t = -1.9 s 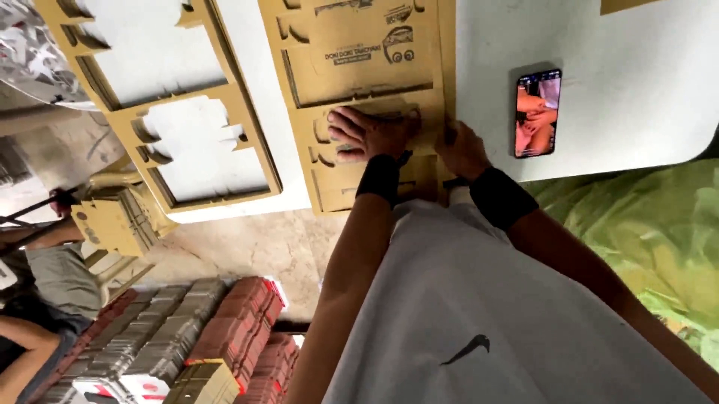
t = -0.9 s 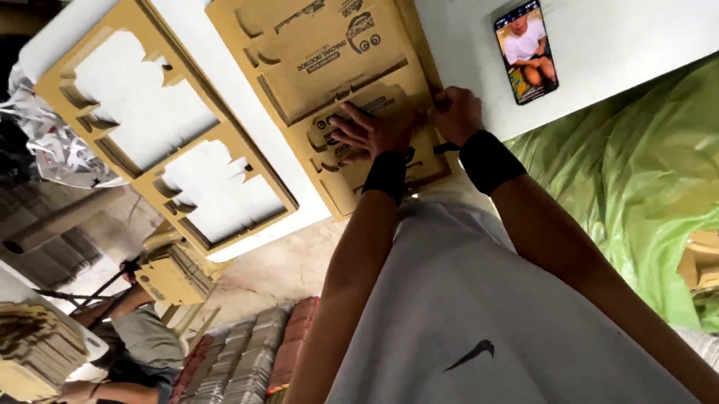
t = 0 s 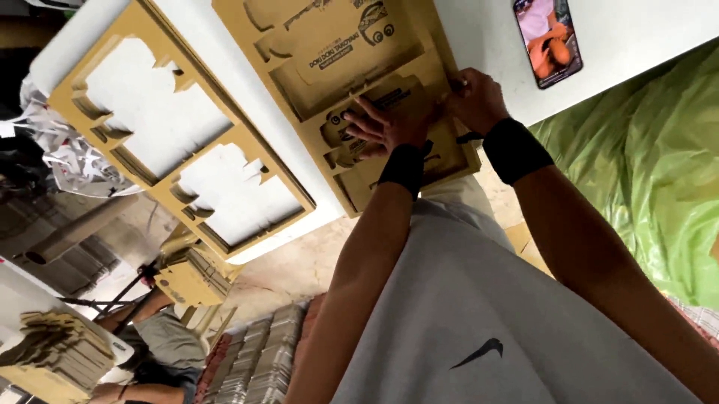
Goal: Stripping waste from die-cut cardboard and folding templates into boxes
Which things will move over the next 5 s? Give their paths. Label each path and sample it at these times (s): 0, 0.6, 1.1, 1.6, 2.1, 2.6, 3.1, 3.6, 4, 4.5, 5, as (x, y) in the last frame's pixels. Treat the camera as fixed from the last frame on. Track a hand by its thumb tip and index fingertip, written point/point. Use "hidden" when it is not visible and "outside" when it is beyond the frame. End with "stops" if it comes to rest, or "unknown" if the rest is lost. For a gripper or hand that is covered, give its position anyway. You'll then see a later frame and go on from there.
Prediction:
left hand: (442, 98)/(354, 100) (441, 98)/(354, 100) (438, 98)/(353, 101) (439, 99)/(353, 99) (440, 99)/(358, 104) (436, 95)/(354, 100) (436, 92)/(354, 98) (419, 87)/(351, 103) (426, 99)/(355, 96) (425, 102)/(357, 97) (408, 91)/(353, 100)
right hand: (446, 99)/(448, 89) (448, 97)/(450, 91) (444, 99)/(448, 92) (445, 100)/(447, 92) (443, 97)/(448, 94) (439, 101)/(453, 100) (441, 109)/(454, 111) (434, 121)/(435, 107) (440, 106)/(445, 120) (444, 104)/(446, 127) (423, 102)/(438, 104)

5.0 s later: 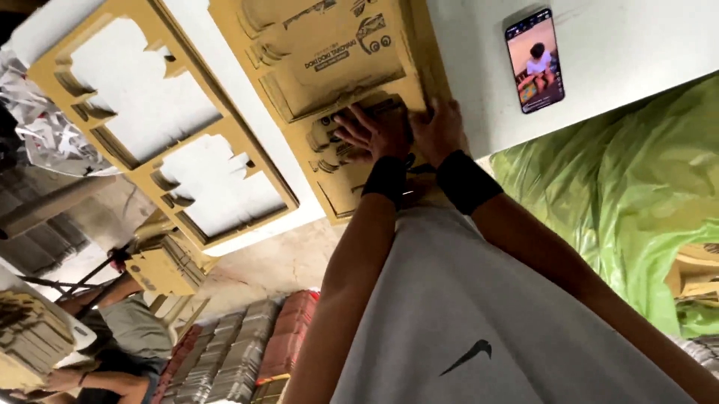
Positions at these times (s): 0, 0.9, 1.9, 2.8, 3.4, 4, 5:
cardboard waste frame: (346, 99) (351, 102) (341, 93) (351, 115) (359, 125) (365, 143) (309, 218)
left hand: (401, 103)/(347, 105) (405, 108)/(351, 108) (327, 127)/(296, 116) (309, 153)/(294, 134) (322, 158)/(305, 140) (317, 192)/(309, 176) (248, 273)/(201, 268)
right hand: (415, 115)/(429, 118) (418, 95)/(418, 111) (411, 81)/(407, 102) (432, 103)/(426, 132) (425, 181)/(446, 132) (480, 180)/(487, 139) (417, 180)/(421, 147)

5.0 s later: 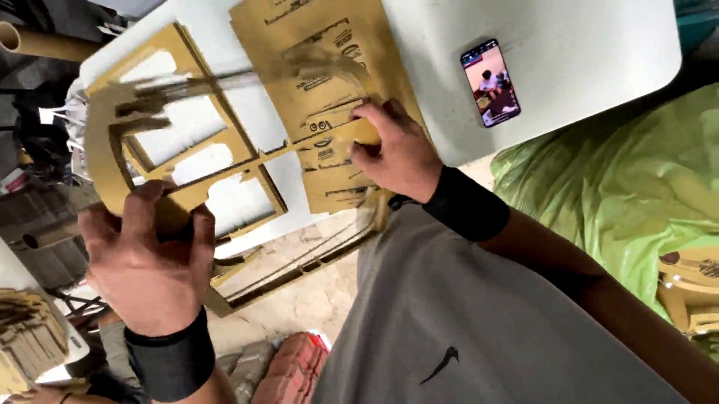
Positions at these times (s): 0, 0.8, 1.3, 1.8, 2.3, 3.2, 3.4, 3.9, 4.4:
cardboard waste frame: (253, 163) (187, 181) (86, 198) (122, 200) (171, 158) (206, 148) (202, 148) (195, 151) (196, 153)
left hand: (196, 203)/(154, 183) (141, 226)/(109, 217) (43, 238)/(8, 230) (88, 230)/(65, 216) (144, 189)/(132, 183) (184, 176)/(176, 168) (179, 176)/(175, 169) (177, 177)/(174, 170) (171, 179)/(171, 169)
right hand: (355, 149)/(355, 119) (266, 152)/(256, 126) (151, 180)/(129, 166) (164, 182)/(152, 164) (204, 151)/(197, 134) (228, 143)/(230, 130) (220, 145)/(222, 132) (205, 148)/(200, 131) (207, 146)/(207, 142)

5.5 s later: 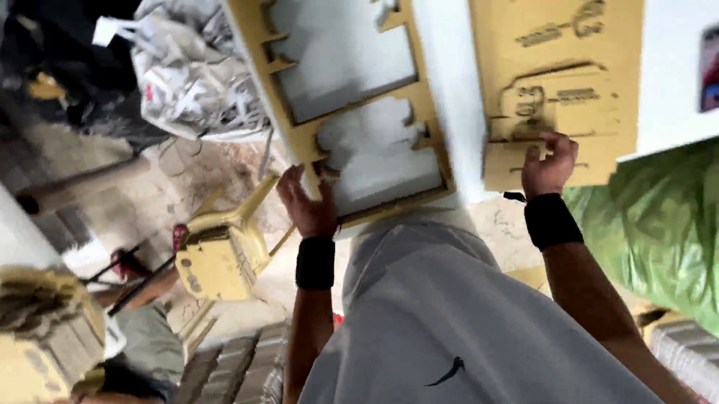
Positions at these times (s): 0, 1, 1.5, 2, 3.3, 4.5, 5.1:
bunch of die-cut box blanks: (556, 126) (527, 124) (524, 125) (522, 134) (690, 29) outside outside
left hand: (322, 182)/(306, 166) (490, 194)/(492, 165) (511, 166)/(471, 156) (510, 172)/(487, 169) outside (566, 137)/(551, 133) (499, 171)/(478, 171)
right hand: (536, 150)/(542, 139) (595, 175)/(588, 160) (604, 160)/(602, 140) (632, 149)/(619, 152) outside outside (648, 143)/(645, 118)

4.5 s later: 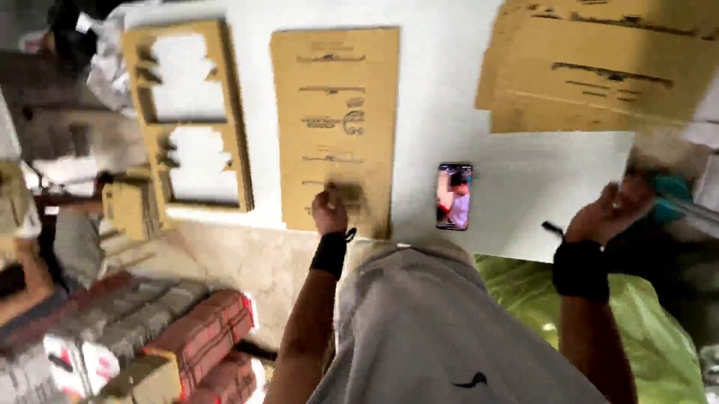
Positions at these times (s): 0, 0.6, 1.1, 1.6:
stack of printed cardboard sheets: (335, 126) (351, 123) (344, 128) (334, 133)
left hand: (336, 199)/(329, 192) (303, 208)/(289, 202) (298, 204)/(293, 204) (287, 215)/(291, 197)
right hand: (612, 186)/(629, 184) (397, 230)/(410, 211) (384, 218)/(402, 213) (381, 219)/(396, 214)

